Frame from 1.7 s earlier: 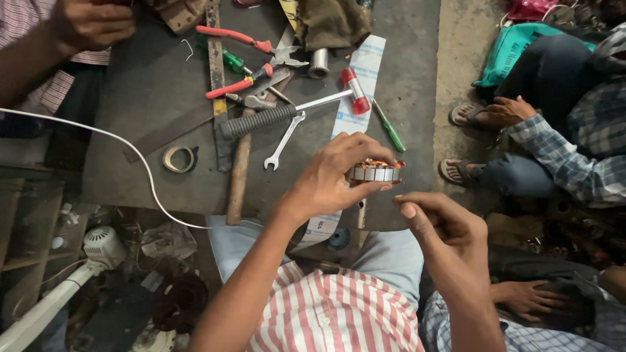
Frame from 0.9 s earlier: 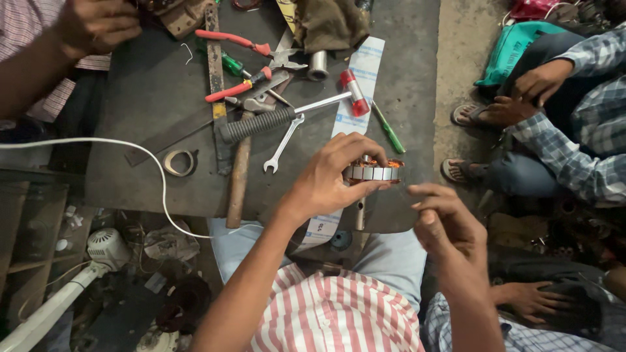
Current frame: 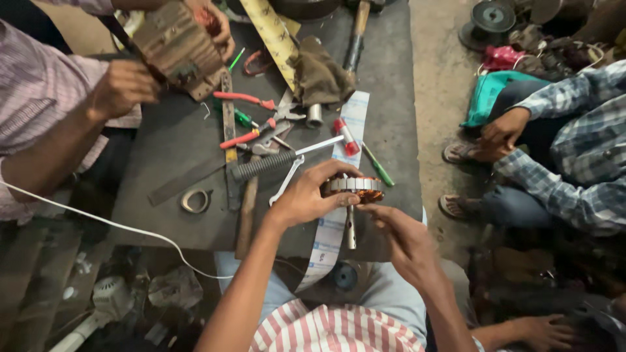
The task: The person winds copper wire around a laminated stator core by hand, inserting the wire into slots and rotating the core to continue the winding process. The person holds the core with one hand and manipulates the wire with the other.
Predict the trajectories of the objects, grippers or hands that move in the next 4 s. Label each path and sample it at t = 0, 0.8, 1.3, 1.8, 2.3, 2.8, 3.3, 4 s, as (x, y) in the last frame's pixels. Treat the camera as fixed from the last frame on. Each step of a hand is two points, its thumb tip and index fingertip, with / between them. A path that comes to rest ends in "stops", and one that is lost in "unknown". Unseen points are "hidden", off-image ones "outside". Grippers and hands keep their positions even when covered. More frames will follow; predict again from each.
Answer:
stator core with copper windings: (354, 188) (345, 272) (347, 273) (346, 228) (335, 204) (336, 199) (355, 207) (362, 214)
left hand: (357, 202)/(357, 174) (342, 283)/(338, 257) (342, 279)/(337, 266) (338, 234)/(336, 215) (329, 213)/(320, 198) (326, 213)/(320, 190) (349, 238)/(343, 209) (365, 255)/(358, 221)
right hand: (387, 229)/(368, 209) (365, 313)/(344, 292) (353, 312)/(343, 302) (361, 270)/(341, 251) (348, 249)/(338, 236) (349, 250)/(336, 235) (374, 270)/(359, 250) (377, 278)/(370, 264)

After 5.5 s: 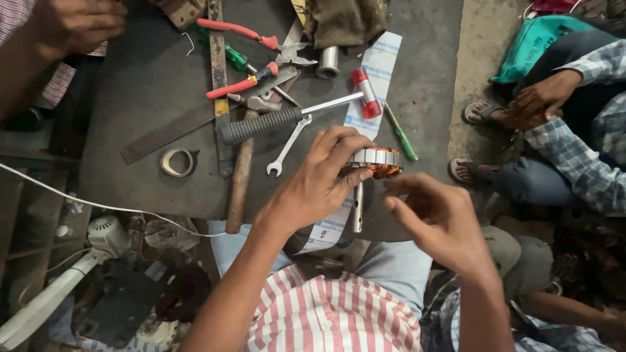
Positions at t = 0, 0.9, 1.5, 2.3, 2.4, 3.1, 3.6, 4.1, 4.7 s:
thin copper wire strand: (384, 186) hidden hidden hidden hidden (383, 142) (388, 185) (399, 190) (380, 190)
left hand: (370, 173)/(370, 143) (378, 178)/(370, 138) (376, 173)/(371, 141) (386, 183)/(372, 137) (386, 182)/(369, 136) (379, 176)/(375, 150) stops
right hand: (393, 200)/(392, 186) (386, 188)/(391, 181) (399, 154)/(414, 147) (386, 136)/(398, 121) (384, 128)/(397, 117) (393, 130)/(416, 128) (400, 206)/(400, 193) (411, 209)/(411, 200) (391, 210)/(388, 199)

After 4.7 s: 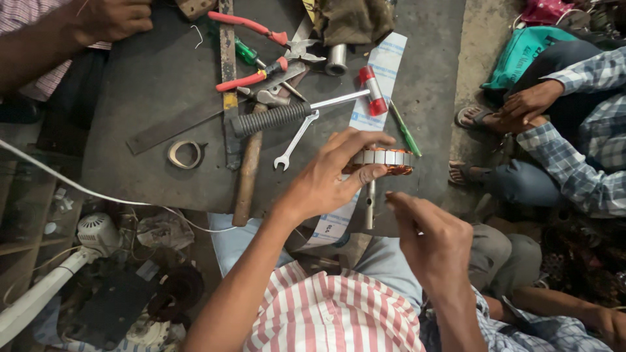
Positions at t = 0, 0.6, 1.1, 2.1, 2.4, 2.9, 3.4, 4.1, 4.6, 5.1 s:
thin copper wire strand: (386, 186) (412, 156) hidden hidden (410, 175) (384, 200) (374, 195) (408, 184) hidden hidden
left hand: (387, 171)/(388, 140) (390, 173)/(386, 146) (387, 180)/(384, 153) (391, 181)/(386, 158) (391, 174)/(387, 152) (389, 175)/(382, 152) (385, 169)/(380, 150) (389, 179)/(380, 151) (387, 175)/(380, 145) (396, 179)/(379, 139)
right hand: (397, 205)/(394, 194) (423, 163)/(428, 153) (403, 146)/(411, 133) (411, 134)/(422, 132) (426, 174)/(439, 171) (395, 213)/(404, 208) (381, 219)/(381, 208) (427, 197)/(424, 184) (415, 142)/(424, 132) (391, 116)/(405, 113)

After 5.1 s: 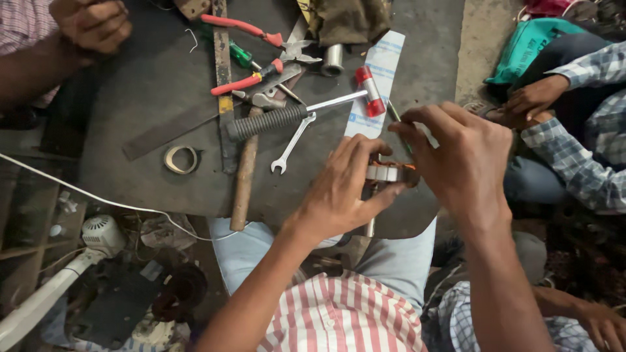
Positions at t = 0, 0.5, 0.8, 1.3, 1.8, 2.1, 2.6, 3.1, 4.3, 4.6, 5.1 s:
stator core with copper windings: (388, 173) (388, 169) (385, 170) (388, 174) (387, 173) (388, 171) (392, 175) (392, 186) (388, 179) stops
thin copper wire strand: hidden hidden (412, 165) (395, 202) (381, 195) (407, 191) hidden hidden hidden (395, 199) (391, 199)
left hand: (402, 189)/(384, 148) (397, 184)/(395, 153) (395, 182)/(392, 155) (392, 188)/(389, 158) (393, 189)/(387, 150) (390, 185)/(388, 158) (396, 191)/(391, 162) (402, 207)/(391, 163) (396, 191)/(392, 164) (389, 189)/(392, 167) (387, 187)/(389, 165)
right hand: (396, 124)/(410, 121) (401, 126)/(417, 123) (427, 157)/(441, 149) (409, 233)/(407, 216) (401, 230)/(388, 207) (434, 214)/(427, 193) (434, 161)/(442, 153) (410, 154)/(420, 143) (421, 192)/(425, 181) (402, 217)/(400, 202) (401, 219)/(400, 206)

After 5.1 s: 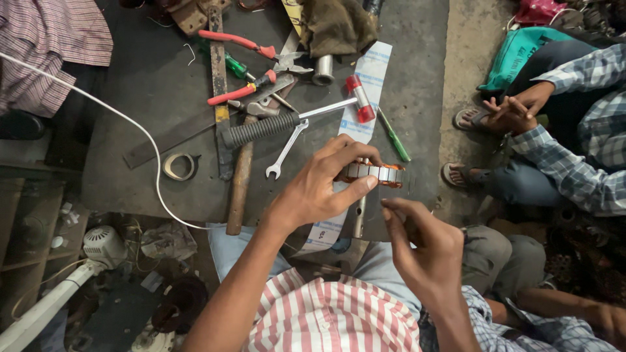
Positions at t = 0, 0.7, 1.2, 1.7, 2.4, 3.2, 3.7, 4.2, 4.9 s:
thin copper wire strand: (379, 195) (400, 188) hidden hidden hidden (402, 199) (372, 203) hidden hidden
left hand: (374, 181)/(375, 160) (378, 187)/(373, 158) (379, 191)/(371, 160) (383, 201)/(378, 170) (383, 193)/(378, 165) (379, 184)/(374, 162) (370, 171)/(368, 154) (379, 187)/(371, 157) (387, 182)/(375, 151)
right hand: (390, 213)/(389, 201) (410, 197)/(414, 187) (403, 166)/(412, 158) (390, 149)/(405, 144) (406, 143)/(426, 144) (412, 221)/(411, 214) (381, 233)/(378, 219) (407, 222)/(400, 206) (417, 149)/(425, 142)

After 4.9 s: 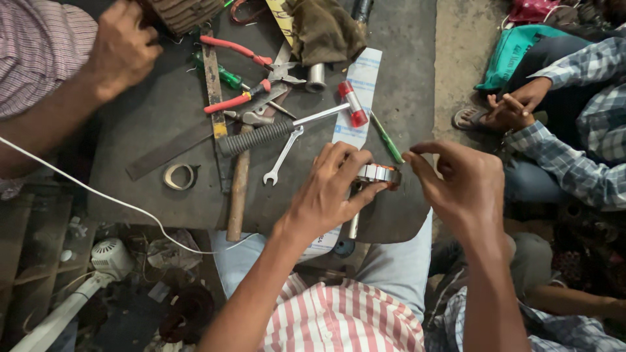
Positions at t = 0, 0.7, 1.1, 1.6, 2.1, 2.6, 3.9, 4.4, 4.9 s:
stator core with copper windings: (377, 174) (369, 175) (365, 173) (362, 174) (365, 179) (363, 181) (368, 188) (367, 181) (368, 182)
thin copper wire strand: hidden hidden hidden (382, 191) (370, 198) (395, 184) hidden hidden (374, 202)
left hand: (381, 188)/(368, 159) (384, 188)/(367, 161) (378, 187)/(365, 154) (375, 186)/(364, 158) (371, 198)/(367, 165) (368, 191)/(364, 165) (379, 205)/(377, 163) (379, 196)/(369, 166) (370, 196)/(371, 168)
right hand: (409, 154)/(417, 148) (369, 141)/(383, 131) (369, 143)/(391, 136) (391, 206)/(392, 194) (389, 229)/(376, 205) (408, 193)/(410, 181) (374, 151)/(393, 149) (394, 179)/(406, 174) (384, 227)/(380, 210)

